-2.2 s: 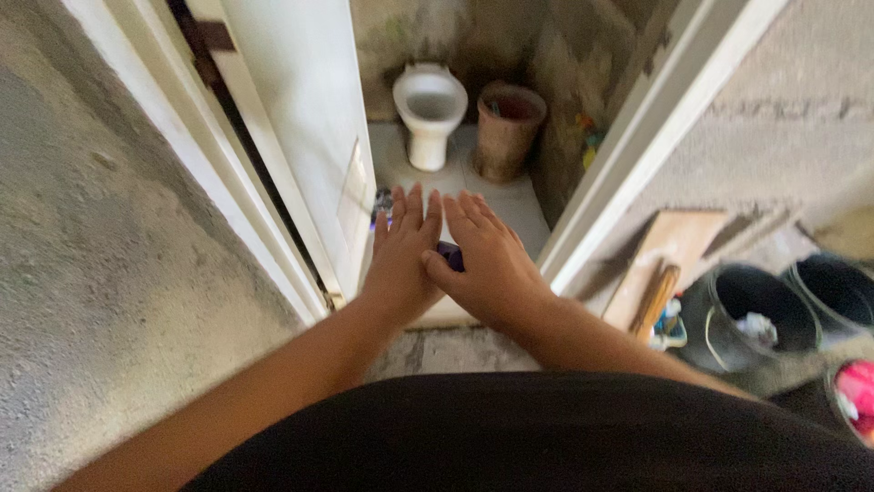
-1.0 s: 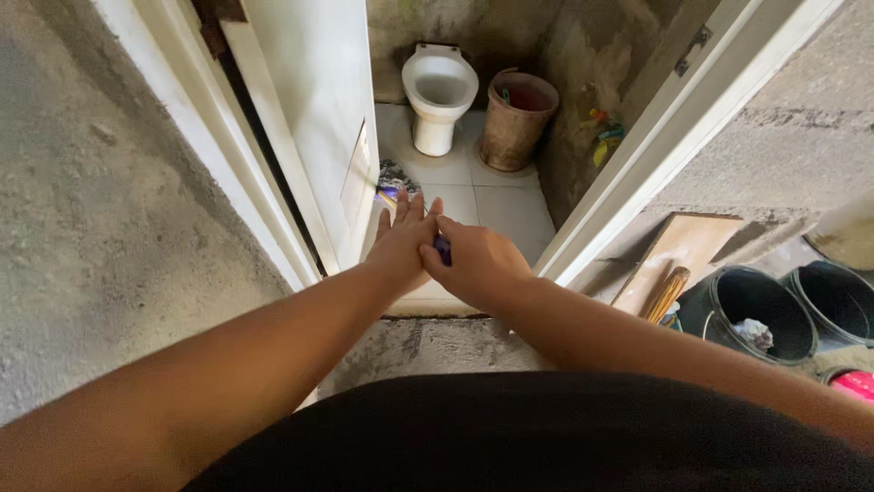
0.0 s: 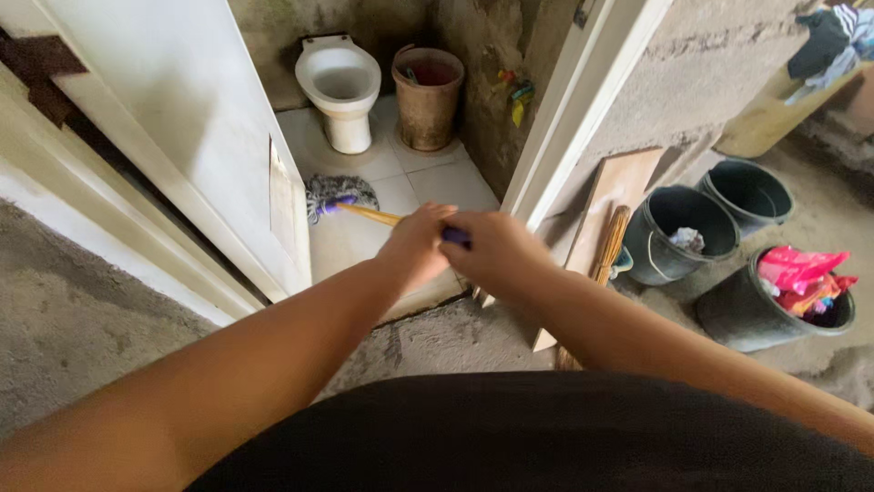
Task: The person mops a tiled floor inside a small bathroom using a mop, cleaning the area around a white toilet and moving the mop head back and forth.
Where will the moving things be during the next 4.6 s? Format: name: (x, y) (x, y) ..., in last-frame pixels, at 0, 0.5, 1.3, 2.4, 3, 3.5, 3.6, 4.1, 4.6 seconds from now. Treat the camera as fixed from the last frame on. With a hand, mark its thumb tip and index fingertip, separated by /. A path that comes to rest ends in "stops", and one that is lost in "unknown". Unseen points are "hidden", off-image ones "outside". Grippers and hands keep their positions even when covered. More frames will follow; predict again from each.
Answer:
string mop with yellow handle: (385, 219) (466, 277) (497, 279) (583, 260) (550, 177) (455, 115) (469, 111) (484, 107) (500, 150)
left hand: (456, 243)/(464, 230) (559, 331)/(542, 326) (544, 324)/(537, 314) (637, 303)/(634, 288) (604, 234)/(591, 220) (499, 166)/(498, 153) (523, 161)/(519, 157) (527, 182)/(527, 176) (543, 222)/(532, 213)
right hand: (447, 252)/(446, 253) (646, 377)/(622, 353) (632, 354)/(613, 321) (763, 342)/(717, 310) (678, 210)/(661, 215) (502, 139)/(497, 136) (534, 144)/(531, 146) (534, 147)/(536, 160) (541, 207)/(543, 205)

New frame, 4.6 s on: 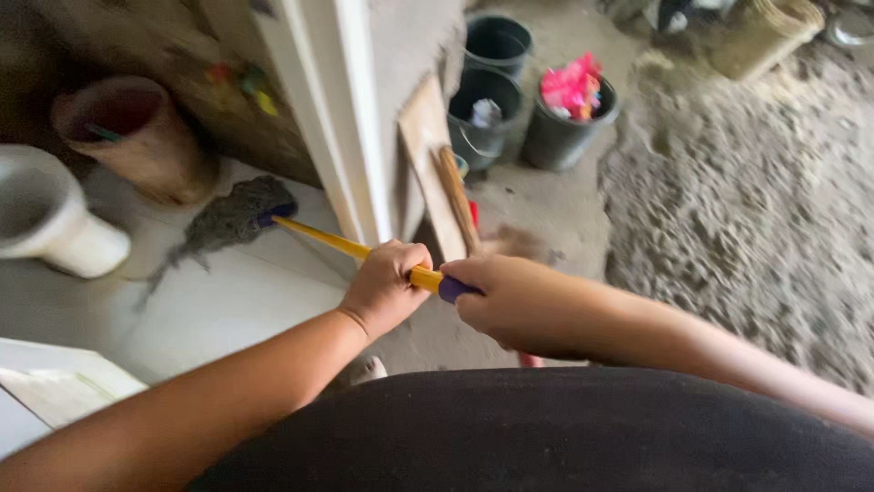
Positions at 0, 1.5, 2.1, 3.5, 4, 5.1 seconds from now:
string mop with yellow handle: (344, 246) (401, 299) (464, 404) (36, 358) outside outside
left hand: (445, 273)/(426, 273) (466, 314)/(453, 319) (593, 368)/(562, 374) (174, 329)/(147, 323) (130, 316)/(86, 291) (75, 296)/(62, 289)
right hand: (460, 308)/(448, 283) (518, 373)/(496, 335) (778, 426)/(693, 367) (203, 312)/(184, 302) (111, 307)/(107, 296) outside

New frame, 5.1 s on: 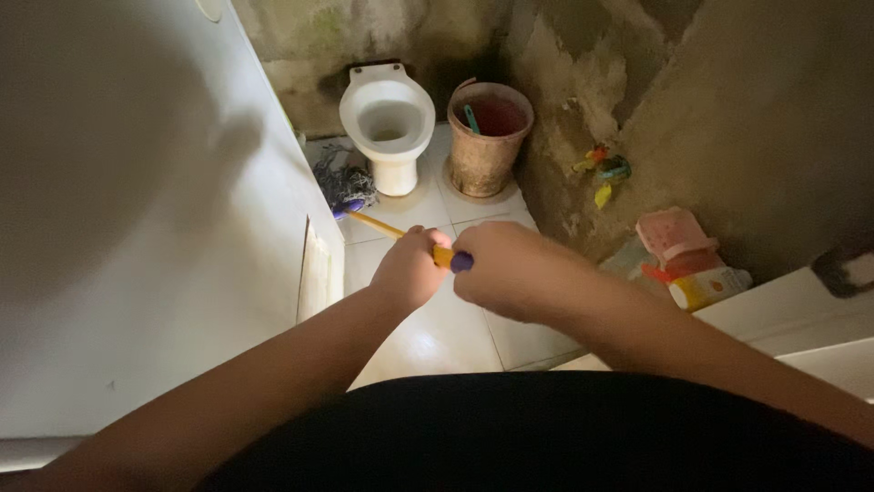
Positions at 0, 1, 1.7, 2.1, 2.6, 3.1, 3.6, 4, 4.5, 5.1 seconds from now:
string mop with yellow handle: (389, 230) (400, 266) (431, 274) (427, 274) (584, 387) outside outside outside outside (583, 401)
white bathroom door: (164, 219) (190, 220) outside stops
left hand: (446, 256)/(444, 244) (259, 242)/(253, 236) (433, 333)/(452, 279) (482, 319)/(475, 305) (681, 487)/(672, 461) outside outside outside outside (591, 460)/(591, 439)
right hand: (469, 281)/(469, 273) (497, 335)/(481, 311) (552, 368)/(541, 337) (521, 369)/(511, 349) outside outside outside outside outside outside

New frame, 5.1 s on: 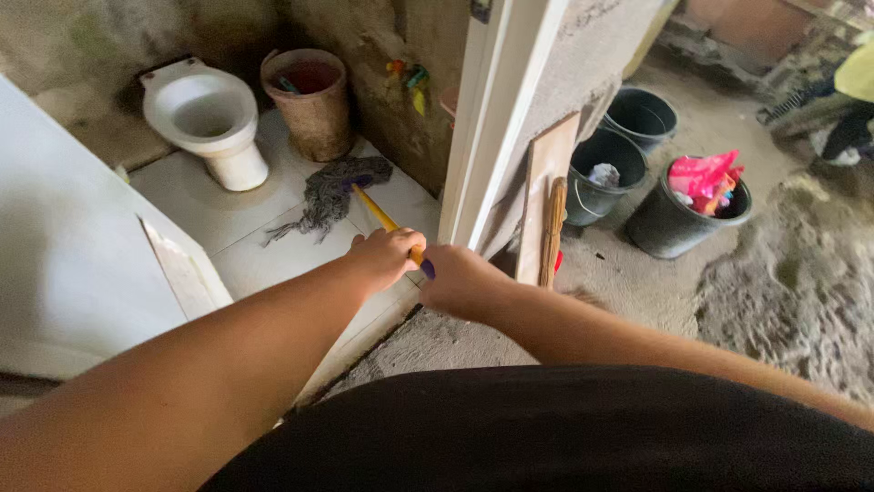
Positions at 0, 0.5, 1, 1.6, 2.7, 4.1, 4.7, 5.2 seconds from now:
string mop with yellow handle: (382, 217) (498, 301) (429, 299) (611, 412) (620, 361) (339, 167) (465, 220) (451, 209)
left hand: (423, 265)/(420, 254) (666, 318)/(634, 315) (492, 321)/(481, 315) (813, 392)/(754, 383) (743, 356)/(713, 362) (442, 202)/(428, 208) (579, 282)/(580, 270) (516, 265)/(500, 258)
right hand: (439, 293)/(437, 293) (805, 346)/(725, 282) (551, 379)/(518, 348) outside/(865, 328) outside/(845, 351) (448, 186)/(448, 191) (640, 303)/(620, 282) (538, 273)/(530, 267)

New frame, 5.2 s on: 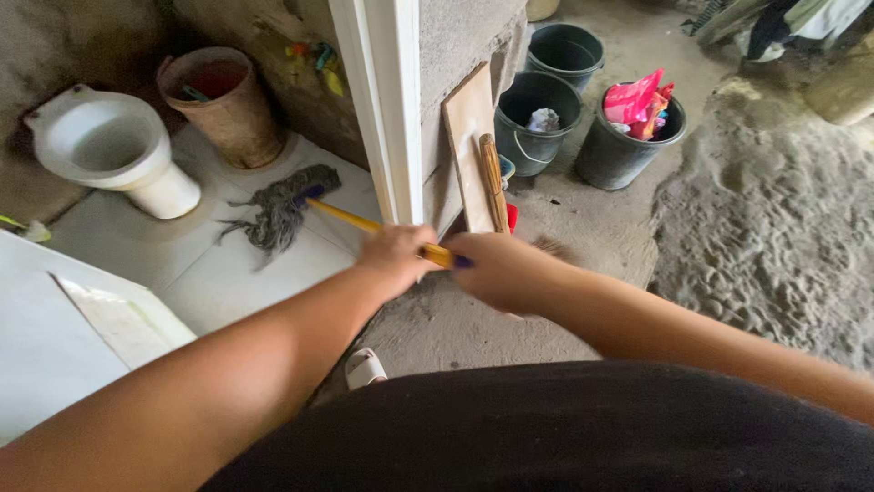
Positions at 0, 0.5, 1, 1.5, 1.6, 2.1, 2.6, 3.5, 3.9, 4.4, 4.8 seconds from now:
string mop with yellow handle: (358, 221) (410, 248) (346, 235) (361, 240) (340, 227) (292, 166) (291, 162) (311, 171) (282, 174) (347, 255) (317, 257)
left hand: (445, 264)/(429, 259) (509, 272)/(493, 266) (410, 279)/(408, 250) (473, 276)/(453, 274) (453, 262)/(435, 255) (369, 224)/(372, 210) (411, 206)/(404, 207) (415, 228)/(417, 216) (359, 231)/(354, 226) (469, 287)/(432, 298) (421, 271)/(401, 268)
right hand: (457, 277)/(451, 270) (548, 306)/(540, 304) (429, 283)/(424, 276) (479, 298)/(478, 286) (455, 278)/(457, 263) (370, 224)/(371, 227) (417, 182)/(426, 180) (436, 214)/(448, 216) (336, 229)/(343, 215) (523, 331)/(501, 306) (400, 314)/(394, 311)

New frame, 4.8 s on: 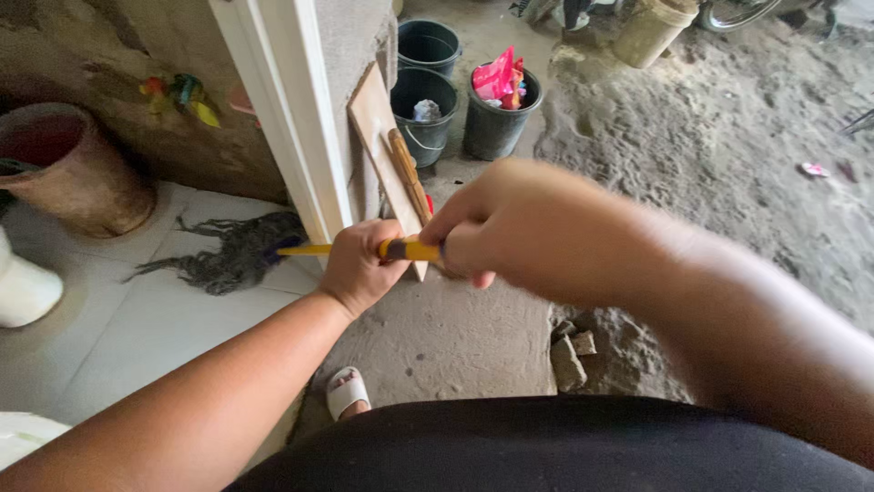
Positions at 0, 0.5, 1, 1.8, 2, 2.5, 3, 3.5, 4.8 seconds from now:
string mop with yellow handle: (322, 249) (350, 263) (351, 218) (368, 242) (304, 234) (192, 219) (193, 206) (109, 231) (136, 286)
left hand: (416, 245)/(394, 249) (430, 297)/(407, 302) (435, 231)/(412, 240) (471, 237)/(456, 252) (401, 233)/(395, 245) (295, 255)/(292, 248) (317, 200)/(312, 201) (216, 221)/(206, 211) (226, 141)/(269, 164)
right hand: (448, 259)/(430, 267) (477, 361)/(448, 345) (482, 248)/(461, 232) (583, 233)/(547, 215) (479, 215)/(462, 204) (337, 243)/(331, 247) (419, 124)/(412, 110) (287, 147)/(279, 142) (316, 226)/(303, 220)

